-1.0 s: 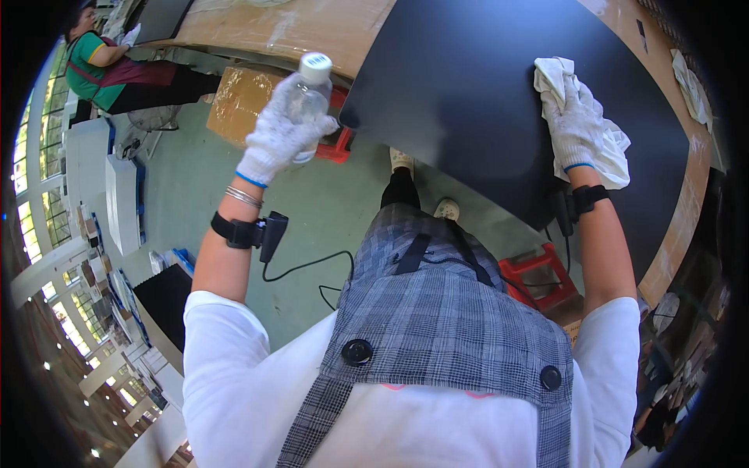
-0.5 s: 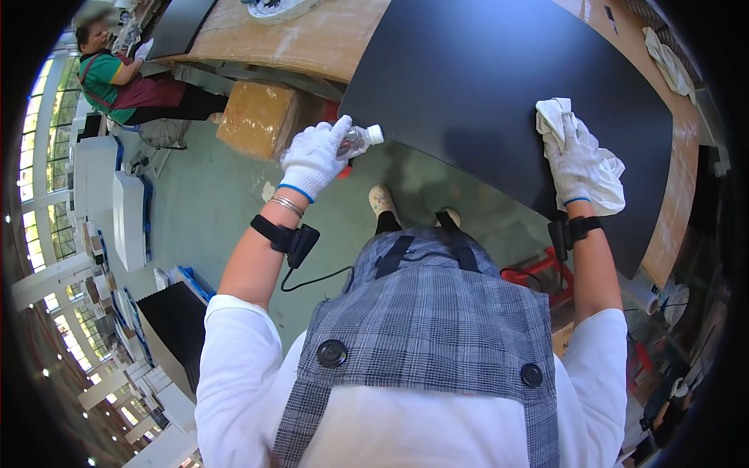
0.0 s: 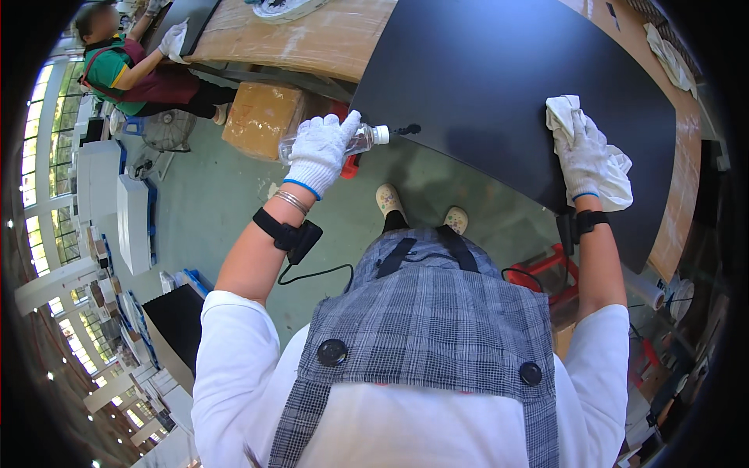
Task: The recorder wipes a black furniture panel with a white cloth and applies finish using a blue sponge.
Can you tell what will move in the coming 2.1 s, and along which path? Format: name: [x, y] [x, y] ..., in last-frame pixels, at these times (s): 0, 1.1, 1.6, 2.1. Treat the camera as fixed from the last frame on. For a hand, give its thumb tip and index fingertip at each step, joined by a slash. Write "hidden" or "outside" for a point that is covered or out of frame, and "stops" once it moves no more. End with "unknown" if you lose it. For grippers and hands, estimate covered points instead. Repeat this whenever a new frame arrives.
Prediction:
clear plastic bottle with white cap: [339, 143] [312, 142] [319, 159] [306, 166]
white cloth: [590, 152] [586, 153] [437, 112] [414, 103]
left hand: [340, 147]/[354, 114] [314, 157]/[306, 119] [338, 173]/[299, 147] [328, 175]/[289, 153]
right hand: [558, 132]/[576, 112] [556, 144]/[568, 115] [406, 141]/[397, 116] [395, 133]/[381, 112]

